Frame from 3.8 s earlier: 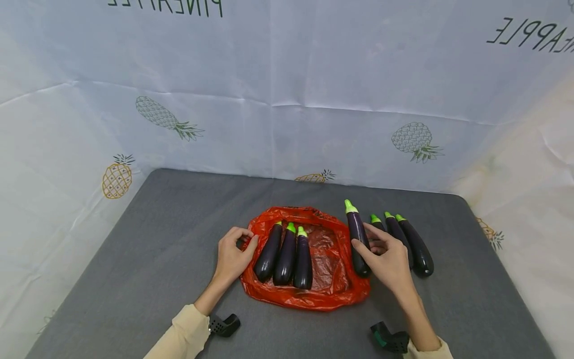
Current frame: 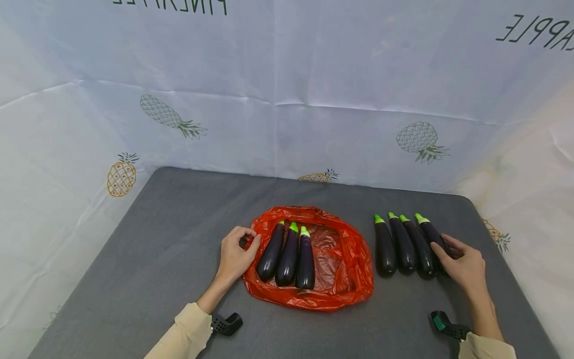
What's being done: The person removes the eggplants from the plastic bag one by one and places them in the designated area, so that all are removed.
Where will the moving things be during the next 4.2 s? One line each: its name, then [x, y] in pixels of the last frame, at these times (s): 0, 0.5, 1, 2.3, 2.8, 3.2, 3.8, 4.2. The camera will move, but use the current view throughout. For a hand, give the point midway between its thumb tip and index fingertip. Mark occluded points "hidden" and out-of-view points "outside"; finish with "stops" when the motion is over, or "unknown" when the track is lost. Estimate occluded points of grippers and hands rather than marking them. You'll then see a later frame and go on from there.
right hand: [444, 242] [442, 244] [443, 243] [424, 230] [400, 231] [380, 233] [355, 237] [336, 242]

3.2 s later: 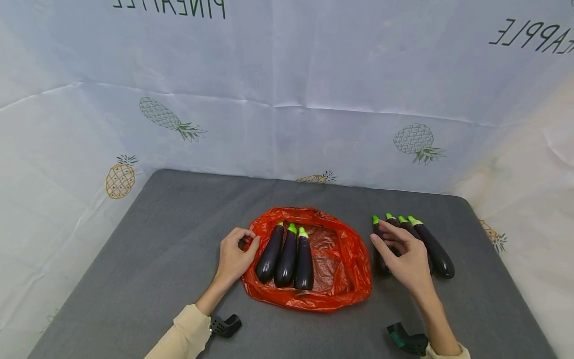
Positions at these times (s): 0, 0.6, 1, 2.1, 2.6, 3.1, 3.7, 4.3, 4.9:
purple eggplant with green stem: [304, 260] [304, 260] [304, 260] [304, 260] [304, 260] [307, 258] [313, 255] [332, 241] [340, 238]
right hand: [378, 233] [354, 237] [335, 243] [308, 258] [304, 261] [307, 260] [314, 255] [334, 240] [341, 238]

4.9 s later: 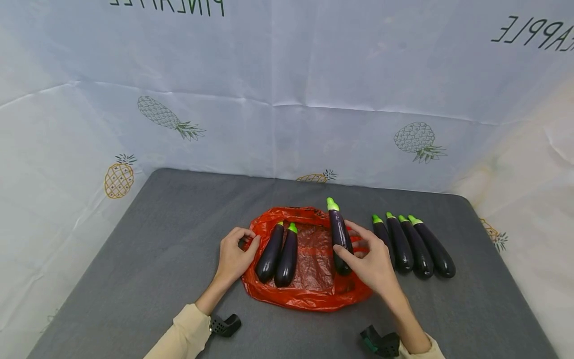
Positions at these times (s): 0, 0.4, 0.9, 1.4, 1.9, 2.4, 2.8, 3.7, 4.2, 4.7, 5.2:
purple eggplant with green stem: [340, 237] [347, 236] [360, 231] [372, 229] [382, 228] [395, 226] [410, 226] [453, 235] [457, 240] [451, 243] [446, 242]
right hand: [341, 237] [347, 236] [362, 231] [373, 229] [384, 228] [398, 227] [415, 227] [462, 234] [468, 240] [462, 241] [458, 242]

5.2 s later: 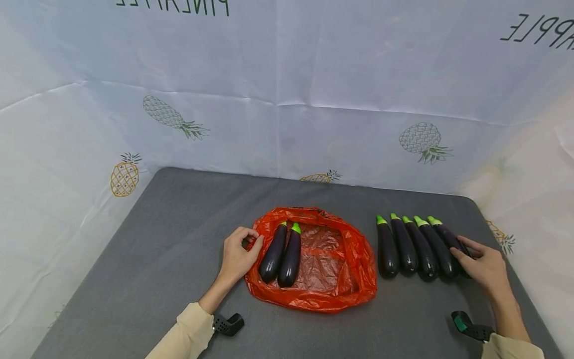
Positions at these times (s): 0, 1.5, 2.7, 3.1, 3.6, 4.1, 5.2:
right hand: [464, 244] [457, 234] [390, 232] [375, 232] [359, 234] [345, 235] [306, 241]

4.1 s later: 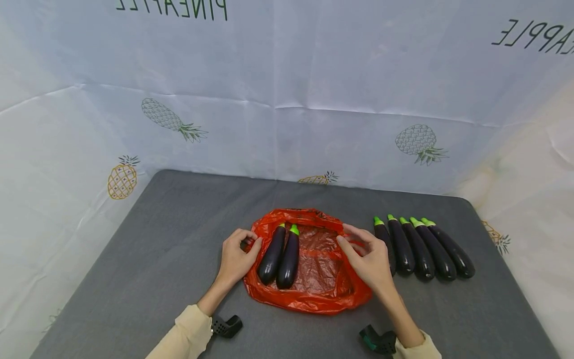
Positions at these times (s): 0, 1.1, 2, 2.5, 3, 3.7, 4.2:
purple eggplant with green stem: [290, 258] [290, 258] [289, 258] [289, 258] [292, 258] [298, 256] [304, 255]
right hand: [343, 235] [304, 242] [292, 248] [291, 248] [292, 249] [298, 247] [304, 244]

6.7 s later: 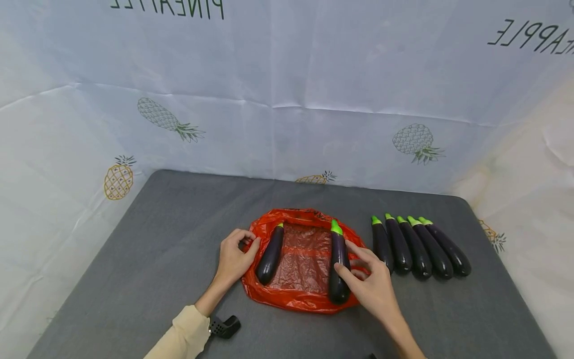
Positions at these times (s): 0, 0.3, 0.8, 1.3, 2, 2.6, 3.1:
purple eggplant with green stem: [339, 263] [343, 266] [353, 271] [364, 279] [390, 305] [407, 325] [405, 322]
right hand: [341, 255] [345, 258] [356, 262] [367, 270] [393, 297] [409, 320] [408, 314]

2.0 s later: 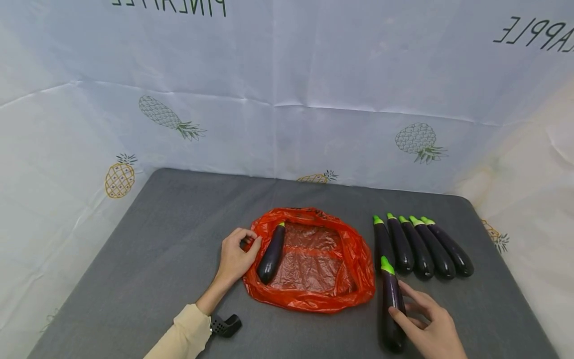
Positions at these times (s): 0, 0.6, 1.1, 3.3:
purple eggplant with green stem: [392, 305] [409, 326] [407, 322] [408, 314]
right hand: [395, 297] [411, 321] [410, 314] [411, 295]

